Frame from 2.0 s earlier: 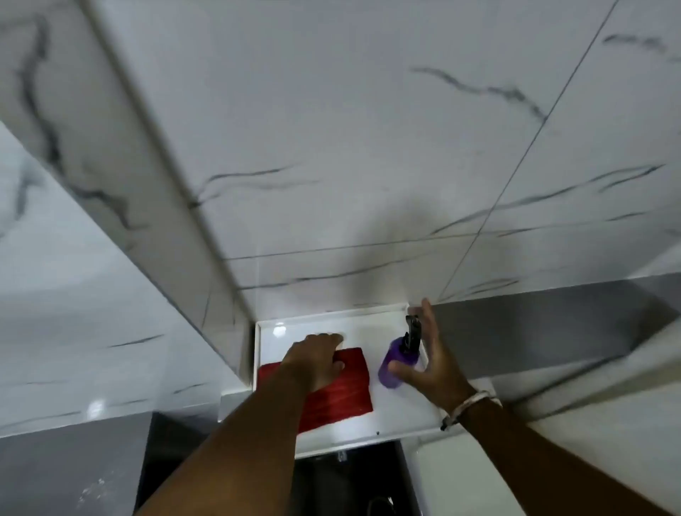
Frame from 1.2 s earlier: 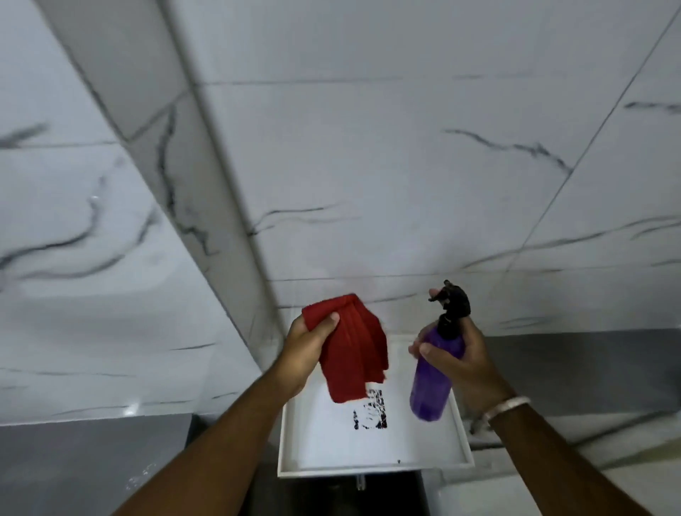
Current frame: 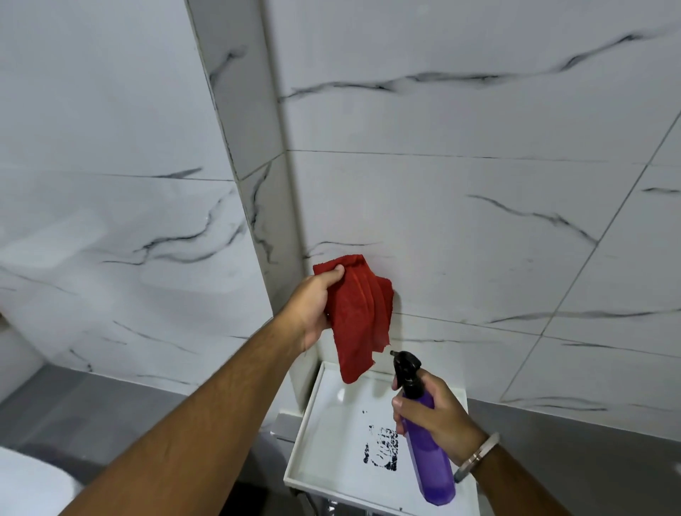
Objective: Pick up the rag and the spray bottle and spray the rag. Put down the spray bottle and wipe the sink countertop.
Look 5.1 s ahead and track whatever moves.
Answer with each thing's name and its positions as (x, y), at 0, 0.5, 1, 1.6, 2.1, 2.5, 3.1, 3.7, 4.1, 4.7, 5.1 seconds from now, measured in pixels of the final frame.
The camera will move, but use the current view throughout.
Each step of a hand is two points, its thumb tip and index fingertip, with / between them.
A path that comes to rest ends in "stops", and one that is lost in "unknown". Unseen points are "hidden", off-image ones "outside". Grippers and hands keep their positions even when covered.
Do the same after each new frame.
red rag: (358, 314) (349, 327) (313, 353) (184, 405) (124, 444) (153, 403) (180, 433) (163, 467) (172, 438) (180, 463) outside
purple spray bottle: (425, 436) (427, 414) (429, 439) (381, 451) hidden hidden hidden hidden hidden hidden hidden
left hand: (343, 269)/(355, 276) (330, 285)/(343, 289) (292, 312)/(308, 314) (159, 367)/(188, 361) (83, 426)/(96, 430) (98, 424)/(101, 403) (66, 414)/(79, 409) (63, 413)/(78, 409) (66, 414)/(79, 409) (43, 474)/(24, 468) outside
right hand: (392, 398)/(391, 382) (387, 385)/(383, 364) (411, 421)/(427, 404) (247, 423)/(237, 439) (142, 429)/(154, 413) (184, 409)/(168, 400) (159, 445)/(162, 417) (142, 496)/(126, 471) (149, 461)/(139, 436) (149, 491)/(143, 465) outside

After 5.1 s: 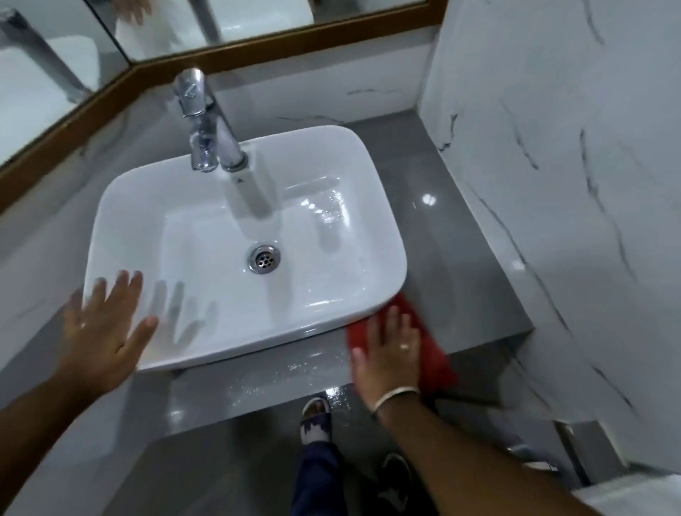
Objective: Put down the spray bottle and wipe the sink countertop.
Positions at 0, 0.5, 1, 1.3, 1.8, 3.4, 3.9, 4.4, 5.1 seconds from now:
red rag: (399, 346) (434, 337) (353, 363) (365, 360) (361, 362) (308, 378) (132, 401) (125, 383) (29, 410)
left hand: (163, 312)/(148, 282) (158, 312)/(149, 276) (146, 316)/(149, 273) (151, 316)/(152, 272) (151, 317)/(154, 273) (122, 340)/(111, 286) unknown
right hand: (350, 353)/(367, 318) (398, 342)/(416, 314) (325, 366)/(340, 335) (331, 348)/(357, 324) (347, 366)/(351, 333) (271, 383)/(298, 355) (92, 402)/(102, 364) (73, 393)/(87, 355) outside

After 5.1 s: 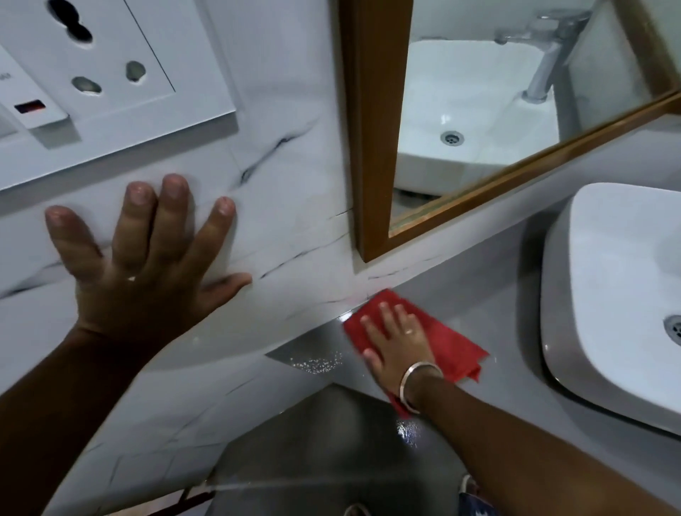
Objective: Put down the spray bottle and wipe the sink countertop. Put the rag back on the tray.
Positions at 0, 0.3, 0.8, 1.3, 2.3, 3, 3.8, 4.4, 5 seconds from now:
red rag: (411, 345) (454, 333) (450, 353) (322, 346) (449, 370) (405, 360) (473, 342) (452, 401) (453, 415)
left hand: (246, 265)/(205, 182) (249, 263)/(207, 185) (253, 258)/(212, 182) (249, 260)/(212, 190) (247, 257)/(217, 191) (247, 256)/(215, 191) (247, 258)/(210, 192) (338, 352)/(338, 315) (432, 400)/(424, 374)
right hand: (368, 350)/(369, 318) (413, 338)/(403, 307) (426, 373)/(406, 343) (312, 393)/(290, 372) (414, 379)/(400, 350) (383, 386)/(367, 355) (435, 335)/(446, 298) (477, 400)/(460, 364) (482, 404)/(475, 381)

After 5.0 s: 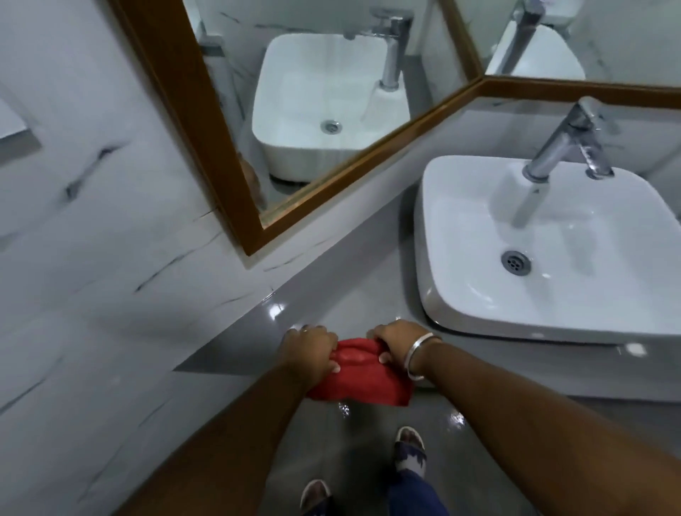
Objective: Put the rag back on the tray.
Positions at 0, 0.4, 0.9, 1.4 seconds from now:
red rag: (360, 372) (480, 385) outside outside
left hand: (341, 365)/(332, 345) (451, 373)/(467, 340) outside outside
right hand: (380, 356)/(374, 339) (508, 399)/(514, 381) outside outside

